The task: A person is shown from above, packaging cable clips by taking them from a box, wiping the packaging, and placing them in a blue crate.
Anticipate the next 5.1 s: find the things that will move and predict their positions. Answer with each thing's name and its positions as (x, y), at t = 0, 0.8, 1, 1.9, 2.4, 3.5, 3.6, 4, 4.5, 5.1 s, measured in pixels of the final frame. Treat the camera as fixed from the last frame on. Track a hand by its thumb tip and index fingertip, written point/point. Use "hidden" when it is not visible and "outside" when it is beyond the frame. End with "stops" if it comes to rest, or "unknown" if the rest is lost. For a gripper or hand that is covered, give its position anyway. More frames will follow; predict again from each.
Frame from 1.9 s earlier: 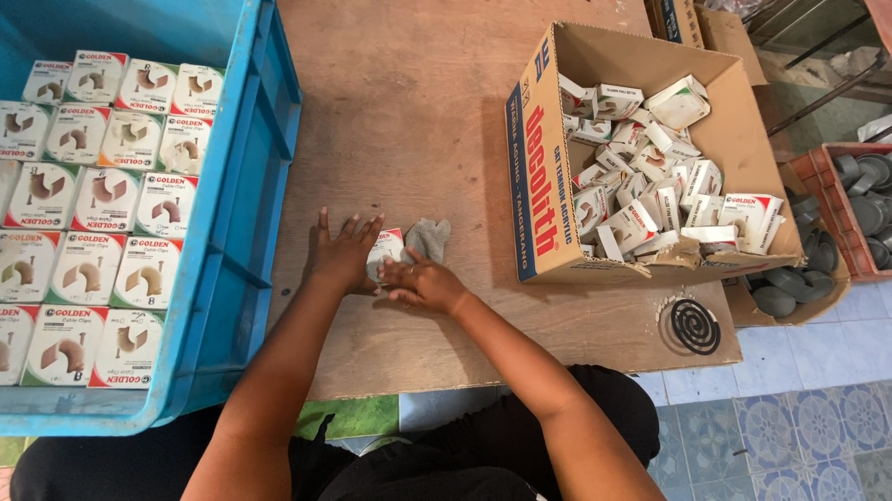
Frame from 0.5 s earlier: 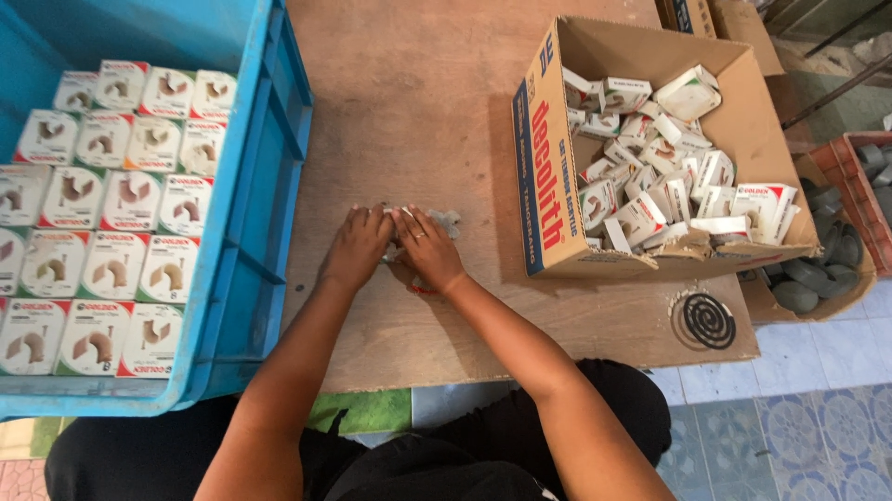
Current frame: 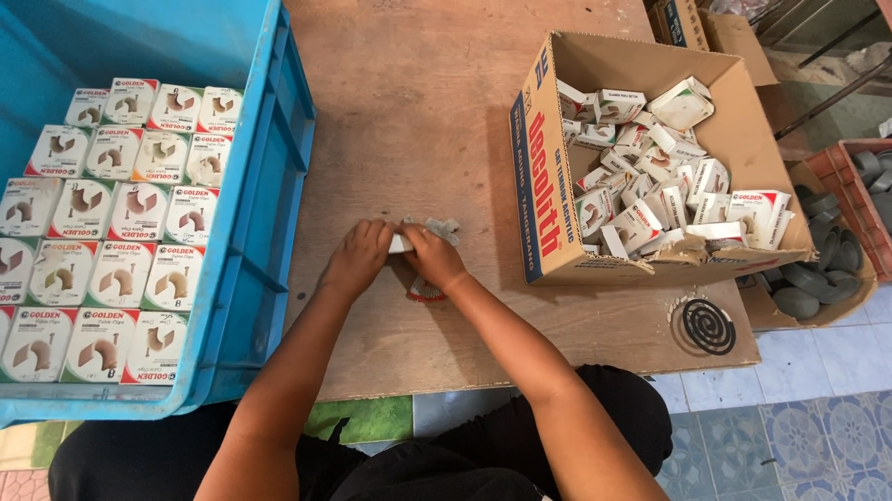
small white cable clip box: (399, 244) (396, 263) (395, 264) (394, 267) stops
left hand: (386, 243)/(386, 234) (394, 296)/(390, 267) (391, 294)/(387, 251) (386, 299)/(387, 253) (387, 302)/(380, 235) (383, 300)/(379, 227) (385, 304)/(379, 226) (392, 315)/(384, 230) (387, 304)/(378, 227) (383, 299)/(377, 224)
right hand: (405, 253)/(398, 229) (416, 262)/(415, 240) (415, 260)/(408, 236) (398, 309)/(401, 283) (386, 323)/(388, 276) (388, 297)/(386, 266) (375, 303)/(375, 268) (400, 313)/(392, 293) (385, 311)/(378, 277) (383, 299)/(382, 264)

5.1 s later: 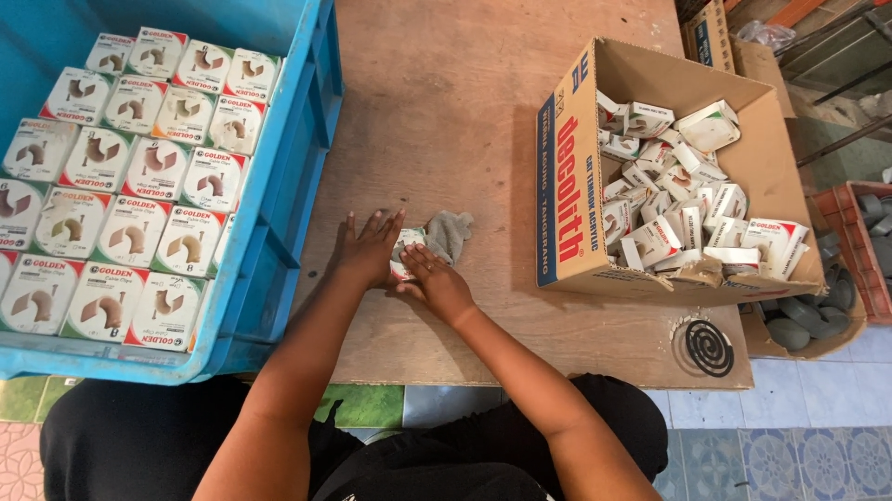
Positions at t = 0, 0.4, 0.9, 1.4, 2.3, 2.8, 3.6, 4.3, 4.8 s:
small white cable clip box: (407, 253) (404, 249) (397, 249) (406, 249) (407, 258) (407, 263) (443, 286) (435, 220) (328, 70)
left hand: (400, 287)/(403, 211) (397, 283)/(391, 219) (398, 282)/(392, 215) (397, 282)/(398, 223) (397, 287)/(398, 231) (394, 292)/(401, 234) (415, 334)/(419, 258) (406, 272)/(411, 182) (293, 147)/(304, 26)
right hand: (399, 286)/(401, 252) (393, 270)/(404, 241) (386, 258)/(392, 228) (391, 301)/(397, 264) (409, 298)/(403, 227) (414, 295)/(408, 236) (457, 326)/(447, 257) (447, 291)/(437, 196) (338, 150)/(315, 41)

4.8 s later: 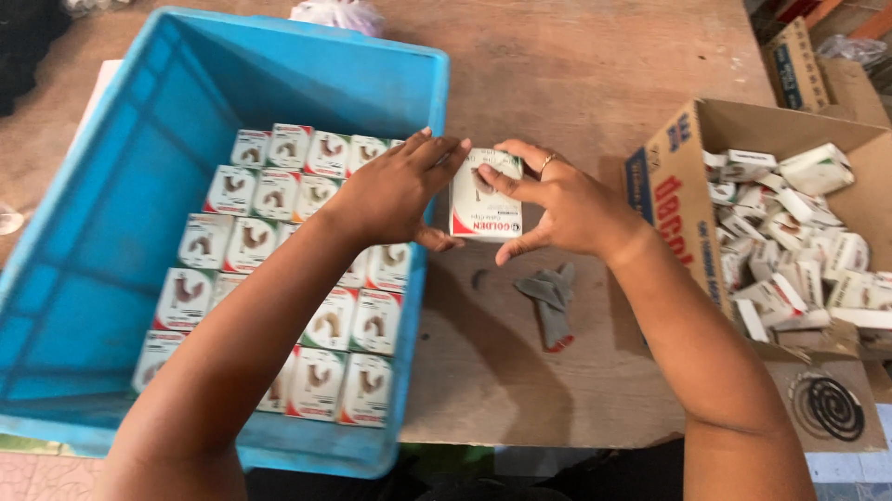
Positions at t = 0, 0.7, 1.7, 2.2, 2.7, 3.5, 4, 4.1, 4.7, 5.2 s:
small white cable clip box: (486, 193) (271, 114) (257, 137) (242, 132) (248, 141) (247, 141) (254, 144) (252, 142) (254, 146) (256, 150)
left hand: (451, 259)/(459, 152) (255, 163)/(251, 78) (240, 152)/(241, 113) (218, 143)/(219, 121) (229, 156)/(236, 154) (231, 159)/(238, 159) (251, 159)/(253, 151) (263, 161)/(267, 152) (267, 144)/(260, 134) (407, 226)/(382, 174)
right hand: (499, 265)/(478, 172) (282, 156)/(251, 90) (261, 174)/(234, 122) (251, 173)/(239, 123) (248, 157)/(246, 134) (249, 161)/(248, 139) (252, 160)/(253, 141) (252, 161)/(254, 142) (235, 163)/(247, 117) (409, 240)/(389, 171)

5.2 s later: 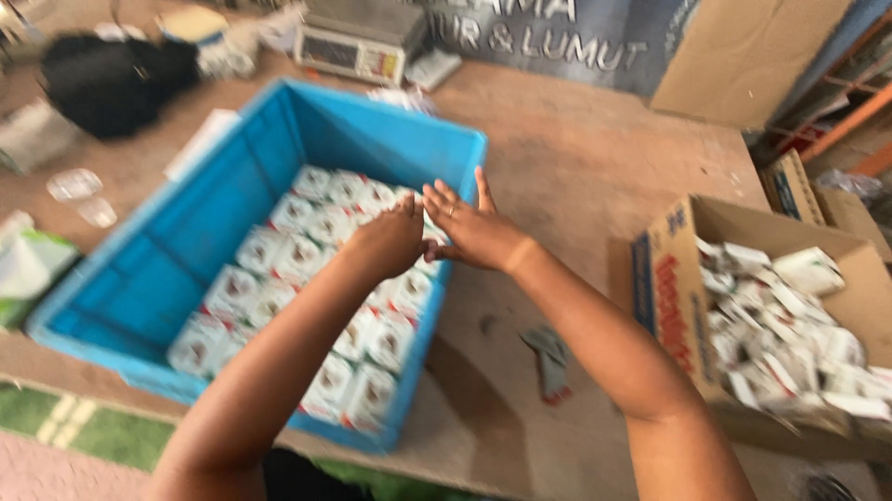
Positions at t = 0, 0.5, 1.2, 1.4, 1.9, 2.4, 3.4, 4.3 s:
left hand: (429, 246)/(416, 204) (552, 366)/(542, 319) (540, 401)/(540, 364) (540, 403)/(539, 367) (567, 405)/(588, 349) (737, 404)/(771, 341) (734, 351)/(728, 302) (698, 358)/(688, 322)
right hand: (429, 256)/(422, 199) (549, 377)/(550, 316) (533, 406)/(538, 358) (535, 401)/(541, 358) (579, 412)/(597, 346) (734, 400)/(776, 336) (733, 360)/(731, 301) (742, 374)/(713, 323)

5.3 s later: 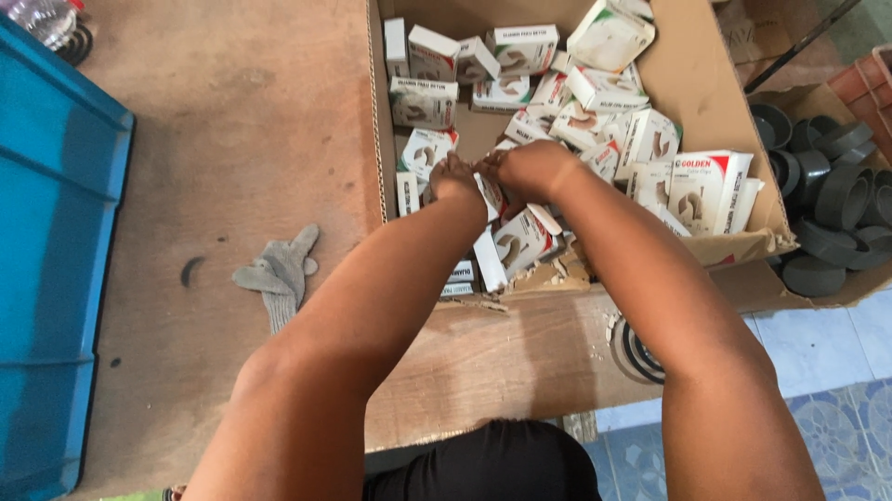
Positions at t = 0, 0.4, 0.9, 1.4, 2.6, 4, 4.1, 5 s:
small white cable clip box: (488, 195) (488, 196) (483, 185) (487, 133) (200, 269) (216, 317) stops
left hand: (480, 226)/(467, 170) (456, 228)/(469, 163) (455, 185)/(448, 160) (458, 149)/(482, 97) (167, 327)/(178, 258) (205, 350)/(204, 303) stops
right hand: (502, 229)/(512, 184) (505, 225)/(516, 188) (503, 215)/(498, 165) (507, 175)/(508, 100) (252, 302)/(212, 247) (241, 343)/(224, 287) (247, 344)/(232, 277) (260, 293)/(242, 284)

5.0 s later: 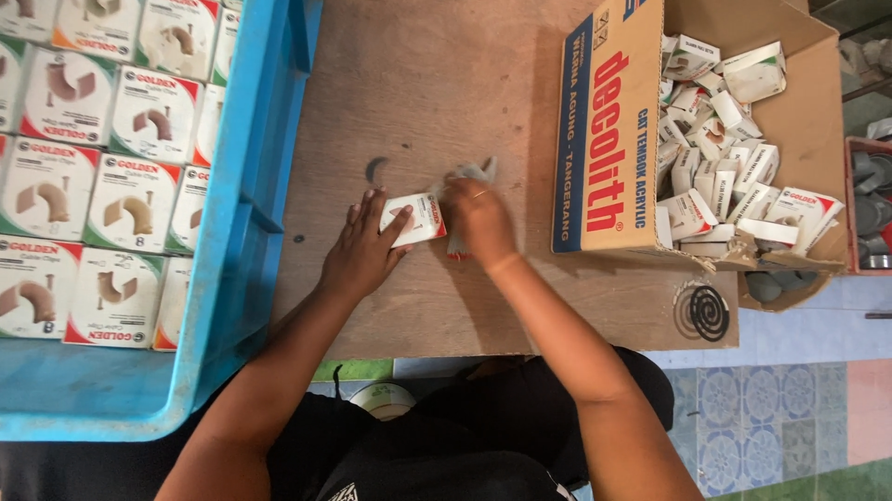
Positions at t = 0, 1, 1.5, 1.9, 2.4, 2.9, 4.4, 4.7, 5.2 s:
grey knit wiping glove: (468, 192) (463, 194) (463, 191) (467, 191) (467, 190) (463, 193) (461, 205) stops
left hand: (412, 247)/(411, 205) (409, 245)/(405, 205) (425, 256)/(402, 211) (396, 249)/(412, 219) (413, 249)/(408, 210) (415, 257)/(407, 197) (403, 262)/(404, 188) (405, 264)/(406, 179) (400, 262)/(402, 170)
right hand: (457, 205)/(444, 193) (402, 241)/(420, 193) (405, 239)/(422, 194) (411, 249)/(423, 202) (408, 239)/(422, 194) (402, 237)/(417, 190) (393, 264)/(403, 213) (396, 287)/(402, 235) (393, 264)/(399, 217)

